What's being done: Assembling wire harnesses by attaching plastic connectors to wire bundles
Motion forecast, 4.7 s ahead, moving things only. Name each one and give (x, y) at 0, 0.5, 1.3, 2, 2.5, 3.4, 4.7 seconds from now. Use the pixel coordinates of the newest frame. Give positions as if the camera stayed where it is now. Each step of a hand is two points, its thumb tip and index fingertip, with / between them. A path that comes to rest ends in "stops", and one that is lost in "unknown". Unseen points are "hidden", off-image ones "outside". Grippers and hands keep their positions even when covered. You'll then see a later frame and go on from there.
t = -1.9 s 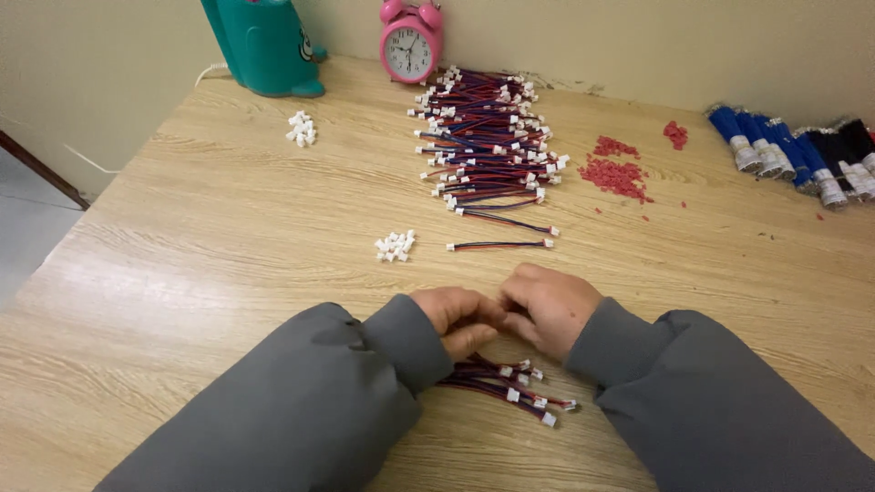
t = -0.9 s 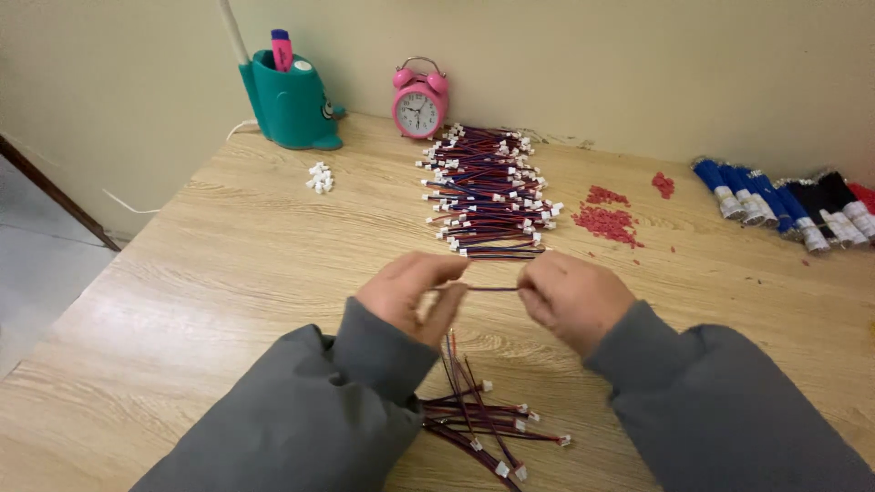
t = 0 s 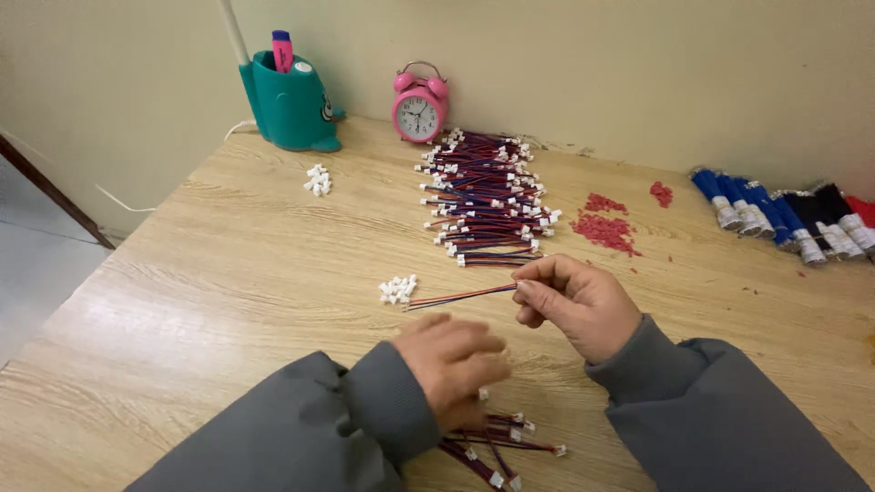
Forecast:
red, blue and black wire harness: (465, 295) (467, 295) (496, 311) (486, 315) (491, 303) (488, 313) (489, 317)
bunch of wire harnesses: (492, 437) (509, 420) (474, 414) stops
left hand: (489, 406)/(509, 367) (496, 411)/(492, 398) (493, 318)/(496, 313) (470, 320)/(475, 314) (474, 312)/(474, 305) (474, 312)/(477, 311) (427, 297)/(423, 279)
right hand: (526, 288)/(519, 282) (525, 287)/(517, 283) (505, 313)/(504, 307) (503, 312)/(493, 291) (511, 303)/(514, 312) (493, 311)/(492, 312) (496, 320)/(501, 326)

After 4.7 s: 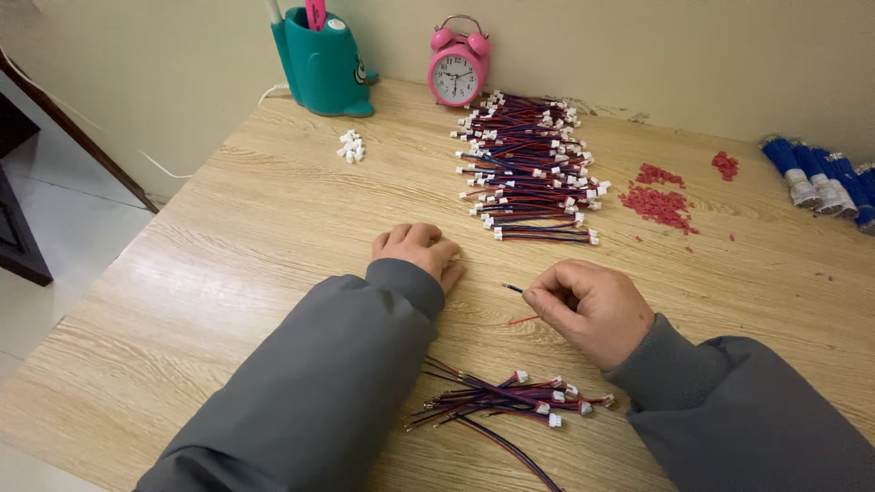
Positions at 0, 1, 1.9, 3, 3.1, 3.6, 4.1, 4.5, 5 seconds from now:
left hand: (459, 270)/(454, 252) (465, 269)/(459, 268) (516, 299)/(510, 274) (500, 284)/(504, 273) (501, 285)/(503, 275) (498, 282)/(498, 267) stops

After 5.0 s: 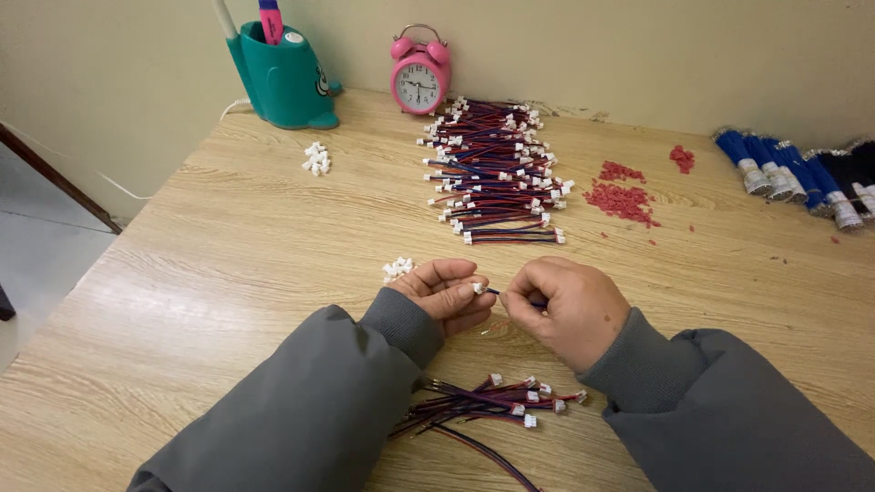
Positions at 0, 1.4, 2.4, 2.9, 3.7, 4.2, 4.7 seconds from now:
right hand: (507, 296)/(518, 303) (503, 297)/(512, 303) (503, 295)/(506, 300) (490, 291)/(489, 294) (503, 289)/(506, 290) stops

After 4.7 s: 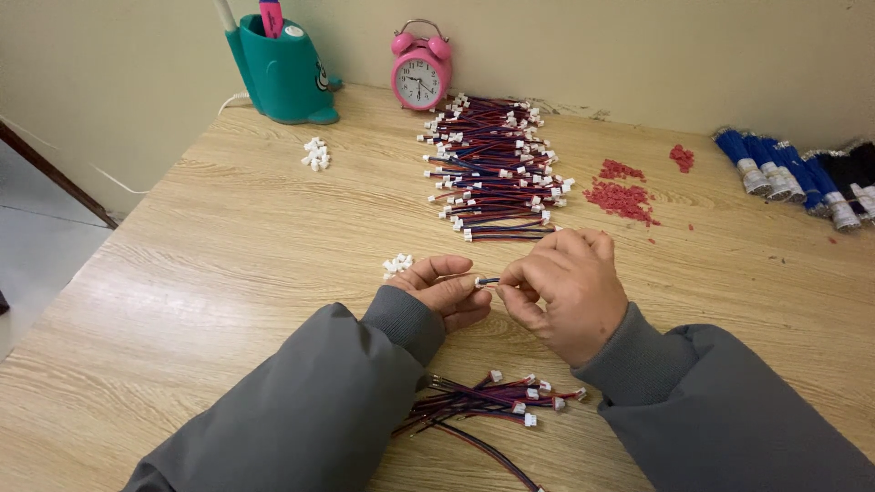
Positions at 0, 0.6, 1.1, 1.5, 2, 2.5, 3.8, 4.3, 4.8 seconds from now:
red, blue and black wire harness: (498, 282) (496, 281) (492, 278) (490, 281) (487, 282) (483, 278) (521, 281) (521, 271) (521, 271)
red, blue and black wire harness: hidden hidden hidden hidden hidden hidden (492, 334) (512, 318) (502, 309)
red, blue and black wire harness: hidden hidden hidden hidden hidden hidden (493, 338) (501, 330) (509, 323)
small white plastic connector: (479, 282) (480, 283) (475, 280) (477, 282) (477, 281) (475, 278) (473, 268) (475, 257) (475, 257)
left hand: (471, 283)/(467, 270) (474, 283)/(468, 271) (469, 282)/(466, 270) (470, 282)/(467, 272) (470, 281)/(465, 273) (469, 280)/(463, 270) (461, 275)/(465, 257) (499, 318)/(505, 310) (484, 308)/(489, 303)
right hand: (500, 283)/(510, 290) (500, 282)/(509, 286) (495, 282)/(506, 283) (494, 283)/(505, 285) (490, 285)/(502, 286) (489, 280)/(498, 281) (532, 341)/(538, 335) (519, 338)/(514, 312) (527, 322)/(522, 310)

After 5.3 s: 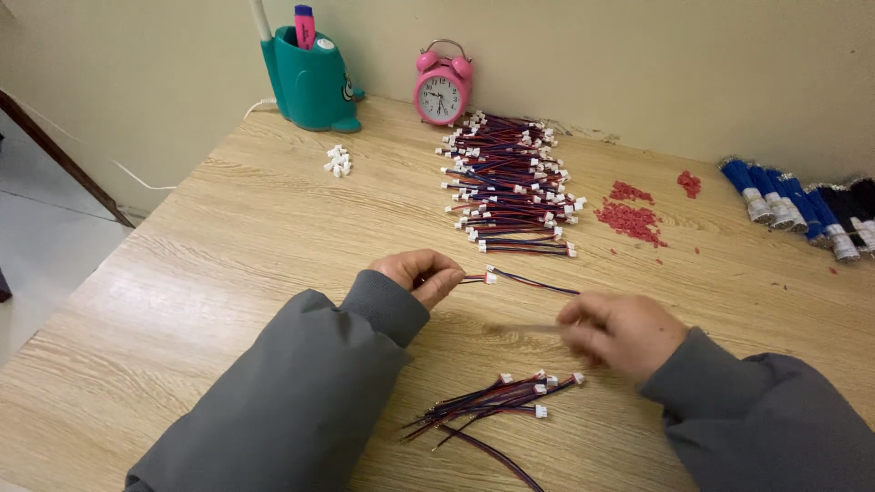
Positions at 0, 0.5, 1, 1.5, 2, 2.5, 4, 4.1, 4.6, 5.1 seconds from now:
red, blue and black wire harness: (468, 279) (512, 318) (518, 296) (515, 311) (519, 327) (524, 309) (515, 305) (516, 308) stops
red, blue and black wire harness: (526, 328) (523, 361) stops
left hand: (453, 276)/(457, 275) (503, 314)/(504, 306) (465, 295)/(469, 294) (477, 302)/(480, 302) (516, 331)/(511, 330) (475, 307)/(479, 304) (493, 302)/(496, 304) (495, 301)/(498, 303) (437, 268)/(439, 243) (438, 288)/(431, 271)
right hand: (567, 338)/(562, 326) (524, 323)/(515, 320) (572, 296)/(568, 303) (544, 319)/(534, 307) (525, 326)/(508, 312) (571, 312)/(559, 294) (530, 302)/(526, 294) (526, 305)/(521, 301) (530, 307)/(530, 310) (526, 305)/(524, 311)

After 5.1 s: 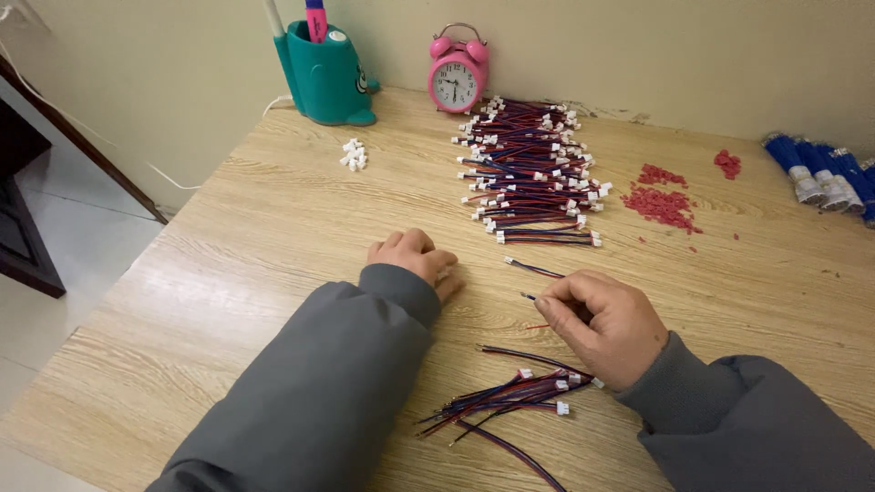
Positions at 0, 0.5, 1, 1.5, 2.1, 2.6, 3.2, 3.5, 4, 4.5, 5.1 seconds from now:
left hand: (456, 280)/(449, 263) (485, 279)/(486, 276) (507, 293)/(511, 287) (509, 298)/(515, 295) (512, 306)/(519, 302) (514, 298)/(518, 293) stops
right hand: (546, 298)/(543, 304) (546, 297)/(545, 304) (543, 308)/(545, 314) (542, 307)/(546, 317) (539, 315)/(547, 323) (539, 302)/(534, 306) (532, 315)/(533, 317) (535, 309)/(535, 313) (540, 303)/(547, 307) (539, 302)/(544, 305) (532, 304)/(534, 306)

